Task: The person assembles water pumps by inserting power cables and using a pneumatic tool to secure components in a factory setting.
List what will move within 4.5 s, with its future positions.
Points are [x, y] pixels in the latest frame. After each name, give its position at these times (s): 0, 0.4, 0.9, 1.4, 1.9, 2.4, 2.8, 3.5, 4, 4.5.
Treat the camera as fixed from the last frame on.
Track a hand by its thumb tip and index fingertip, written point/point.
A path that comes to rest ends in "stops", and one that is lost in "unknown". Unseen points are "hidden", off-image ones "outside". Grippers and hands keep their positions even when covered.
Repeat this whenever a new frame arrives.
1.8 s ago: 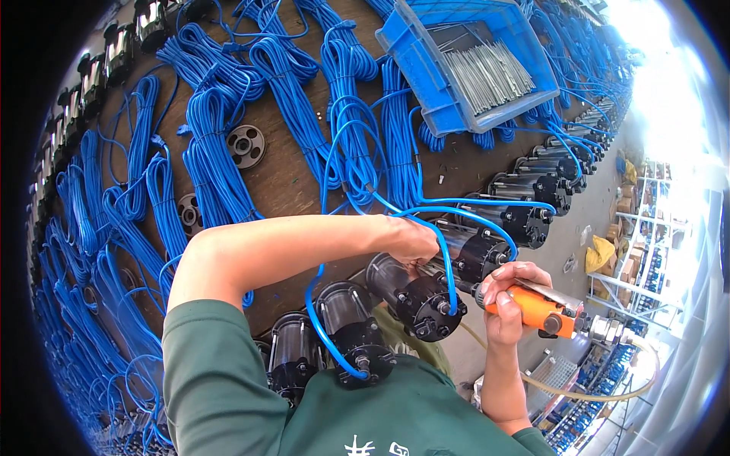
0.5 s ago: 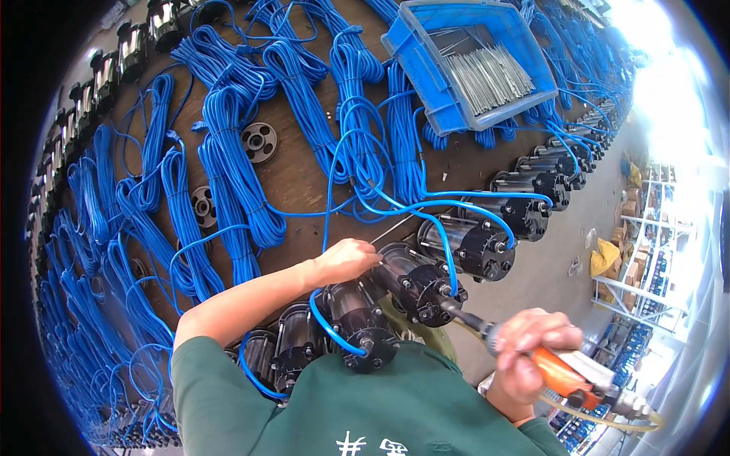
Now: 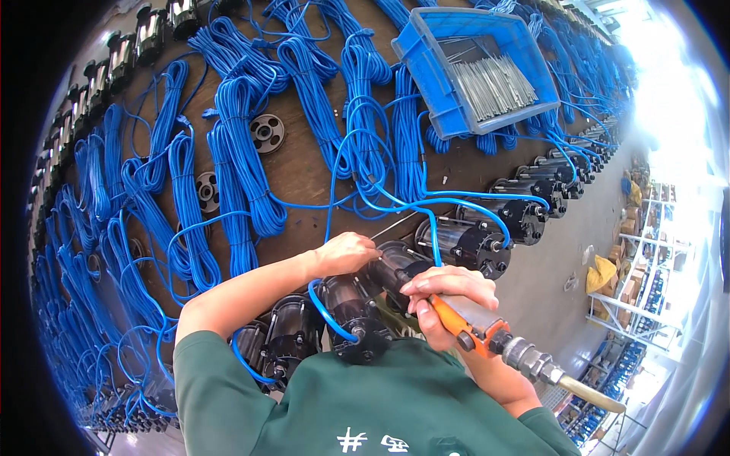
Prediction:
orange pneumatic driver with air hose: [465, 321] [508, 308] [494, 251] [514, 341] [493, 345] [515, 339] [500, 326] [567, 280] [525, 277] [517, 287]
left hand: [364, 264]/[378, 255] [334, 200]/[320, 197] [411, 313]/[400, 308] [405, 268]/[413, 260] [408, 259]/[414, 255] [406, 263]/[410, 260] [407, 273]/[412, 268] [433, 257]/[425, 252] [435, 259]/[431, 256] [440, 263]/[433, 253]
right hand: [423, 299]/[419, 287] [462, 305]/[458, 282] [463, 271]/[463, 260] [468, 350]/[453, 343] [456, 349]/[430, 338] [484, 341]/[473, 332] [467, 336]/[453, 331] [538, 293]/[534, 274] [501, 297]/[496, 291] [498, 312]/[493, 300]

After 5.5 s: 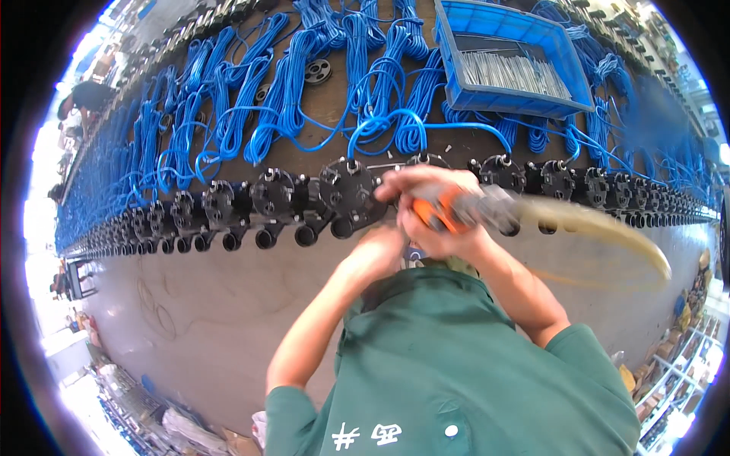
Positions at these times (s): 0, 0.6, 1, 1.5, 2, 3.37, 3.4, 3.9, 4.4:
orange pneumatic driver with air hose: [436, 210] [536, 142] [504, 136] [491, 149] [489, 135] [572, 183] [570, 185] [545, 187] [542, 185]
left hand: [397, 241]/[393, 240] [417, 178]/[430, 176] [421, 186]/[425, 184] [412, 179]/[413, 179] [394, 191]/[397, 188] [445, 215]/[453, 212] [446, 209]/[452, 206] [444, 202]/[449, 195] [446, 203]/[450, 195]
right hand: [411, 215]/[397, 189] [499, 137]/[518, 128] [475, 132]/[493, 116] [463, 139]/[477, 127] [451, 143]/[484, 115] [533, 179]/[532, 139] [532, 181]/[531, 141] [509, 187]/[501, 145] [507, 186]/[501, 143]

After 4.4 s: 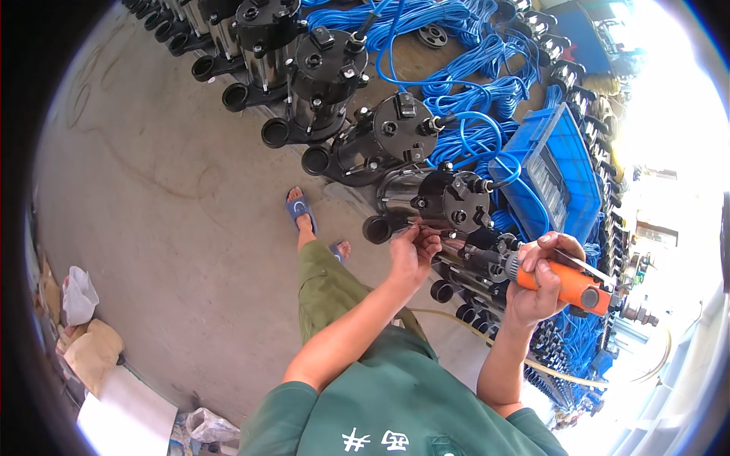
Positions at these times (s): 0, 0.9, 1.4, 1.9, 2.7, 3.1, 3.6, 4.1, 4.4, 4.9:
orange pneumatic driver with air hose: [570, 286] [568, 274] [542, 264] [527, 239] [591, 217] [545, 181] [533, 258] [530, 279] [523, 278] [572, 313]
left hand: [413, 227]/[423, 224] [409, 227]/[419, 228] [409, 230]/[414, 232] [418, 228]/[393, 176] [398, 242]/[388, 216] [408, 236]/[409, 226] [407, 236]/[410, 230] [403, 241]/[408, 233] [410, 247]/[413, 240] [478, 202]/[476, 202]
right hand: [544, 265]/[564, 233] [538, 256]/[560, 227] [505, 243]/[517, 226] [480, 217]/[493, 188] [560, 183]/[580, 163] [524, 179]/[547, 158] [510, 254]/[521, 236] [506, 267]/[518, 241] [503, 267]/[511, 246] [553, 280]/[576, 269]

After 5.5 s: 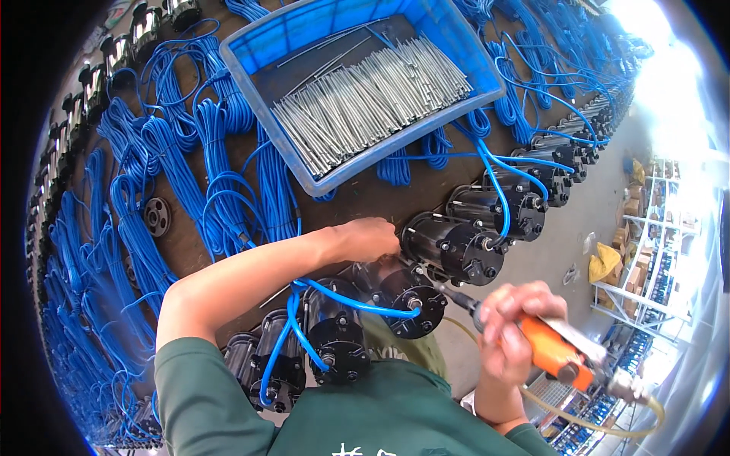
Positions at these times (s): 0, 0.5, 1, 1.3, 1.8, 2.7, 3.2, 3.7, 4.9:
orange pneumatic driver with air hose: [553, 348] [504, 302] [545, 381] [466, 389] [435, 336] [559, 341] [554, 341] [518, 369] [545, 352]
left hand: [381, 257]/[384, 255] [364, 254]/[374, 249] [357, 271]/[361, 264] [356, 270]/[356, 265] [346, 250]/[345, 245] [412, 264]/[413, 256] [411, 269]/[415, 262] [420, 287]/[385, 310] [413, 277]/[361, 290]
right hand: [504, 328]/[522, 298] [459, 287]/[468, 253] [495, 354]/[520, 315] [405, 357]/[412, 339] [388, 327]/[373, 308] [526, 339]/[518, 320] [515, 340]/[504, 327] [479, 372]/[455, 364] [494, 366]/[479, 361]

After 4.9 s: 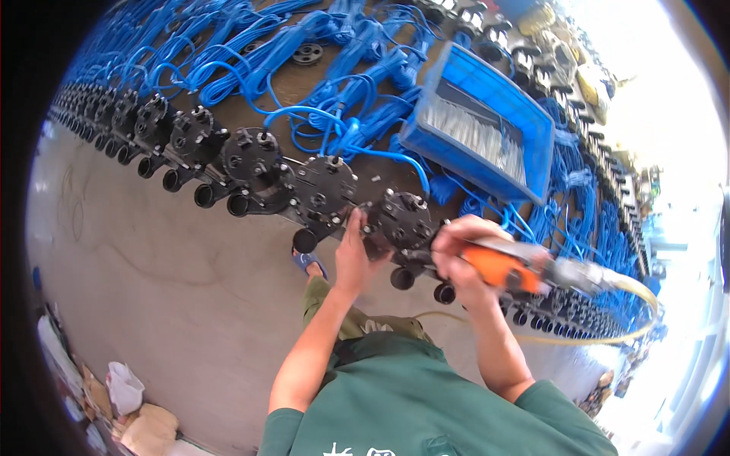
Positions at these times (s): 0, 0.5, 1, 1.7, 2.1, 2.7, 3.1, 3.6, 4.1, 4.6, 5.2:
orange pneumatic driver with air hose: [500, 267] [499, 188] [512, 236] [528, 281] [574, 307] [557, 275] [531, 255] [586, 250] [510, 230] [498, 200] [498, 242]
left hand: [385, 252]/[355, 210] [382, 272]/[371, 257] [392, 254]/[392, 247] [401, 265]/[399, 264] [436, 204]/[439, 204] [422, 237]/[425, 241] [422, 236]/[423, 240] [404, 231]/[408, 233] [401, 231]/[405, 232] [428, 203]/[425, 200] [430, 256]/[437, 251]
right hand: [447, 259]/[447, 228] [458, 192]/[472, 163] [475, 232]/[480, 199] [501, 270]/[512, 237] [553, 286]/[565, 268] [532, 249]/[543, 242] [508, 234]/[513, 227] [554, 239]/[562, 227] [479, 210]/[482, 198] [467, 196]/[470, 182] [463, 245]/[459, 221]

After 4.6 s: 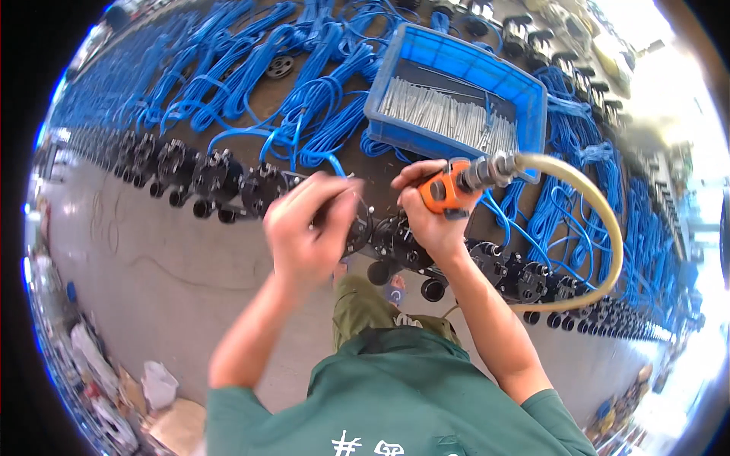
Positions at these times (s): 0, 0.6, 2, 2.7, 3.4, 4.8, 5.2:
orange pneumatic driver with air hose: [448, 189] [430, 242] [522, 280] [582, 321] [586, 294] [515, 260] [585, 307]
left hand: [348, 204]/[349, 200] [419, 254]/[427, 248] [425, 269]/[424, 262] [448, 230]/[444, 224] [444, 249]/[454, 257] [433, 243]/[435, 243] [477, 237]/[468, 233]
right hand: [408, 189]/[408, 172] [395, 246]/[386, 219] [482, 292]/[480, 266] [553, 306]/[565, 279] [562, 266]/[572, 256] [491, 234]/[496, 218] [554, 296]/[563, 268]

